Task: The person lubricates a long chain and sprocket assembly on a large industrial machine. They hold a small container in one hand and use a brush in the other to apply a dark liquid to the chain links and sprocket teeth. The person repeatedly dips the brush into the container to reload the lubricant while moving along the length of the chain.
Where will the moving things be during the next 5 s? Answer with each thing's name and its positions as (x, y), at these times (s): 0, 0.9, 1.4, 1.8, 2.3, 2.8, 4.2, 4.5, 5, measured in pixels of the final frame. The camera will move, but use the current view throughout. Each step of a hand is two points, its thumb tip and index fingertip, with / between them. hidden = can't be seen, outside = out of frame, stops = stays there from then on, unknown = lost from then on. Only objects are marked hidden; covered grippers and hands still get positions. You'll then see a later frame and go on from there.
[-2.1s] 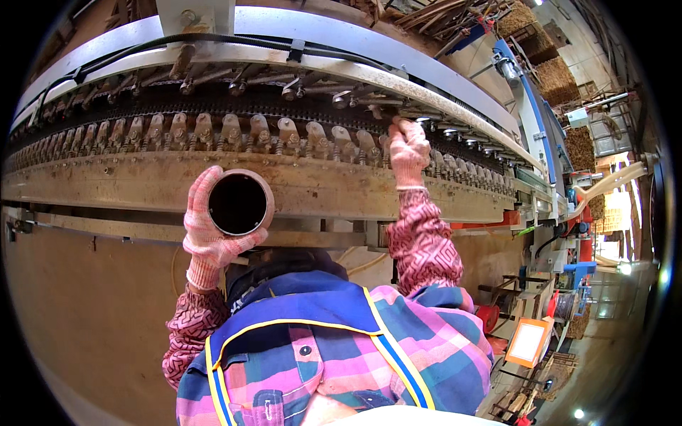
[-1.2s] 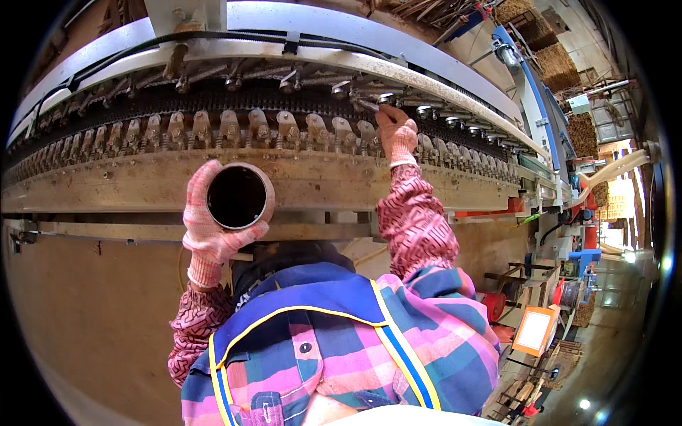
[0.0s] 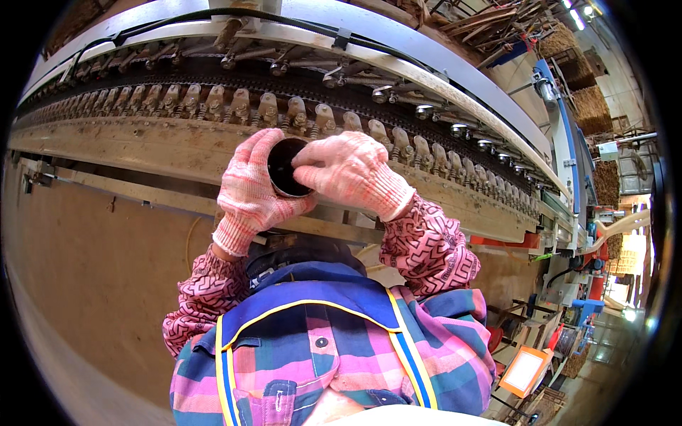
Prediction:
small metal cup: (288, 168) (293, 167) (302, 171) (306, 173) (300, 176) stops
wooden-handled paintbrush: (292, 170) (372, 108) (338, 84) (331, 83) (325, 88) (333, 84) (347, 97) (349, 99) (335, 85)
left hand: (308, 199)/(278, 130) (307, 199)/(274, 132) (312, 199)/(280, 134) (315, 203)/(285, 137) (311, 205)/(280, 139) (311, 211)/(280, 139) (309, 210)/(280, 139) (310, 208)/(281, 139) (310, 214)/(284, 142)
right hand: (304, 176)/(302, 165) (405, 122)/(390, 118) (338, 100)/(343, 90) (332, 102)/(342, 92) (333, 100)/(341, 92) (337, 99)/(345, 92) (356, 104)/(366, 97) (357, 115)/(362, 100) (335, 101)/(342, 90)

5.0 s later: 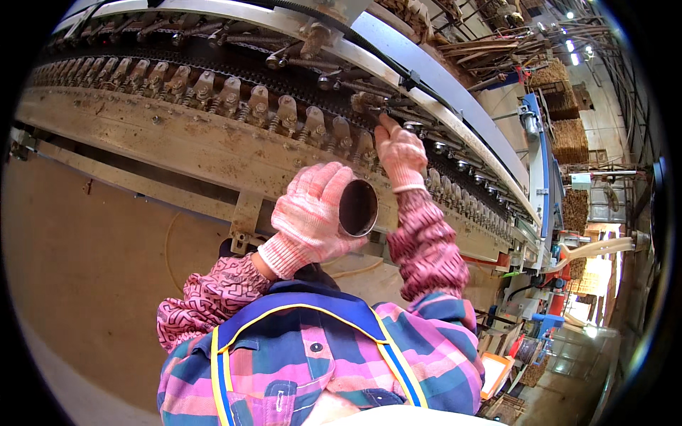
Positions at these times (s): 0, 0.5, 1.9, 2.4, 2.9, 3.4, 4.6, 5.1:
wooden-handled paintbrush: (374, 112) (360, 109) (378, 117) (361, 110) (381, 126) (366, 118) (366, 113) (364, 112)
left hand: (354, 236)/(350, 171) (350, 241)/(351, 172) (356, 242)/(355, 173) (356, 241)/(354, 174) (349, 235)/(338, 164) (347, 237)/(344, 164) (348, 240)/(354, 173) (348, 240)/(353, 171)
right hand: (373, 128)/(379, 117) (362, 124)/(371, 116) (386, 142)/(390, 131) (370, 129)/(378, 121) (391, 146)/(397, 140) (376, 135)/(382, 126) stops

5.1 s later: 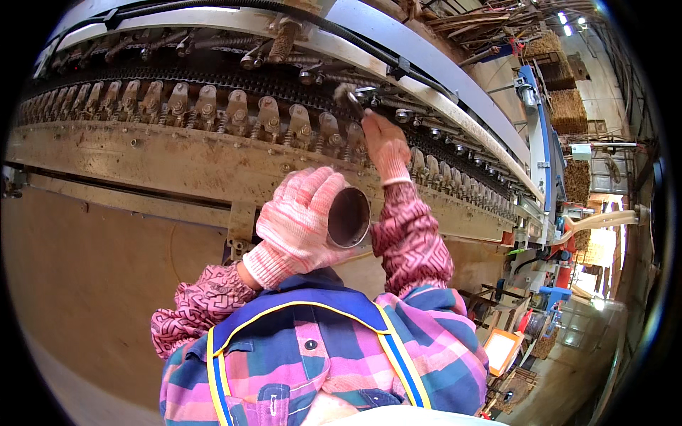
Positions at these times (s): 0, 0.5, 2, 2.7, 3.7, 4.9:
small metal cup: (347, 217) hidden (352, 208) (354, 206) (345, 211) (140, 288)
wooden-handled paintbrush: (354, 102) (365, 116) (379, 216) (383, 211) (372, 105) (263, 59)
right hand: (367, 125)/(375, 115) (378, 138)/(384, 128) (415, 202)/(403, 204) (428, 205)/(413, 202) (384, 114)/(387, 107) (252, 66)/(268, 62)

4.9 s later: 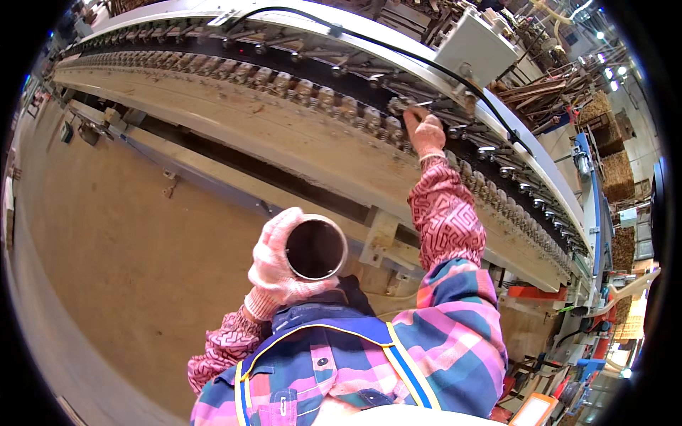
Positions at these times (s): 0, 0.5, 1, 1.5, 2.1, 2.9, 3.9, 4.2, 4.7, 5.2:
small metal cup: (315, 248) (218, 196) (233, 123) (231, 123) (231, 125) (231, 125) (230, 126) (227, 127) (231, 125) (232, 122)
wooden-handled paintbrush: (408, 108) (395, 103) (404, 107) (397, 118) (408, 111) (405, 111) (403, 109) (399, 107) (403, 112) (378, 106)
left hand: (334, 283)/(296, 215) (245, 226)/(200, 169) (249, 150)/(220, 100) (242, 150)/(221, 102) (240, 154)/(220, 101) (238, 151)/(220, 101) stops
right hand: (402, 111)/(409, 110) (404, 103)/(413, 104) (409, 114)/(416, 117) (411, 123)/(417, 127) (408, 114)/(417, 120) (398, 118)/(410, 123) (397, 117)/(406, 123) (402, 113)/(409, 116) (402, 121)/(409, 127) (390, 114)/(392, 116)

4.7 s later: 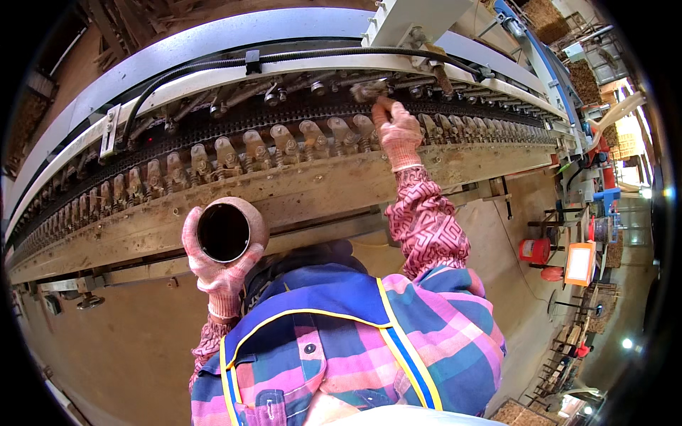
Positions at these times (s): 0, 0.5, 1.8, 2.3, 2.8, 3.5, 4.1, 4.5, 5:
small metal cup: (229, 230) (229, 228) (262, 215) (262, 213) (259, 218) stops
wooden-handled paintbrush: (374, 95) (356, 111) (279, 201) (383, 95) (372, 93) (363, 102) (367, 102) (322, 107) (309, 108)
left hand: (255, 248)/(194, 211) (259, 249)/(198, 209) (286, 237)/(236, 185) (285, 239)/(235, 187) (284, 240)/(232, 189) (285, 241)/(232, 188) (283, 247)/(228, 198) stops
right hand: (379, 107)/(386, 107) (376, 116)/(375, 115) (327, 174)/(312, 183) (384, 112)/(390, 107) (379, 102)/(384, 102) (374, 109)/(384, 107) (369, 100)/(376, 100) (331, 105)/(337, 101) (309, 115)/(318, 108)

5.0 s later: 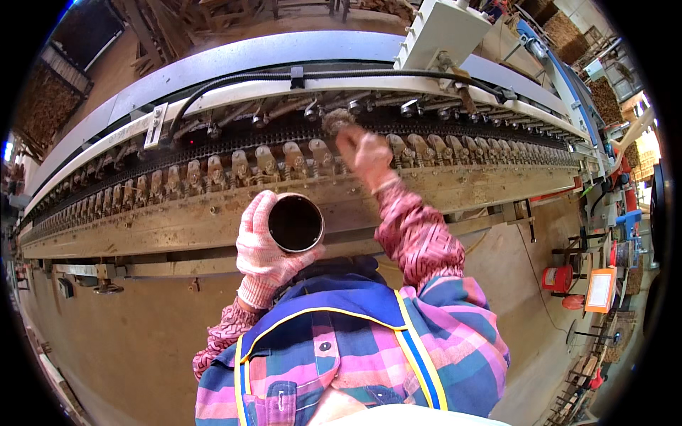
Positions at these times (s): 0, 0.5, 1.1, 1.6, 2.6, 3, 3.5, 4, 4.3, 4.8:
wooden-handled paintbrush: (342, 126) (341, 119) (343, 118) (341, 122) (346, 115) (336, 123) (366, 123) (353, 117) (349, 115) (334, 120)
right hand: (342, 131)/(351, 126) (342, 135)/(345, 128) (350, 131)/(353, 128) (351, 129)/(356, 124) (353, 128)/(357, 124) (353, 130)/(358, 127) (381, 121)/(388, 121) (361, 118)/(366, 116) (358, 120)/(363, 115) (345, 126)/(353, 121)

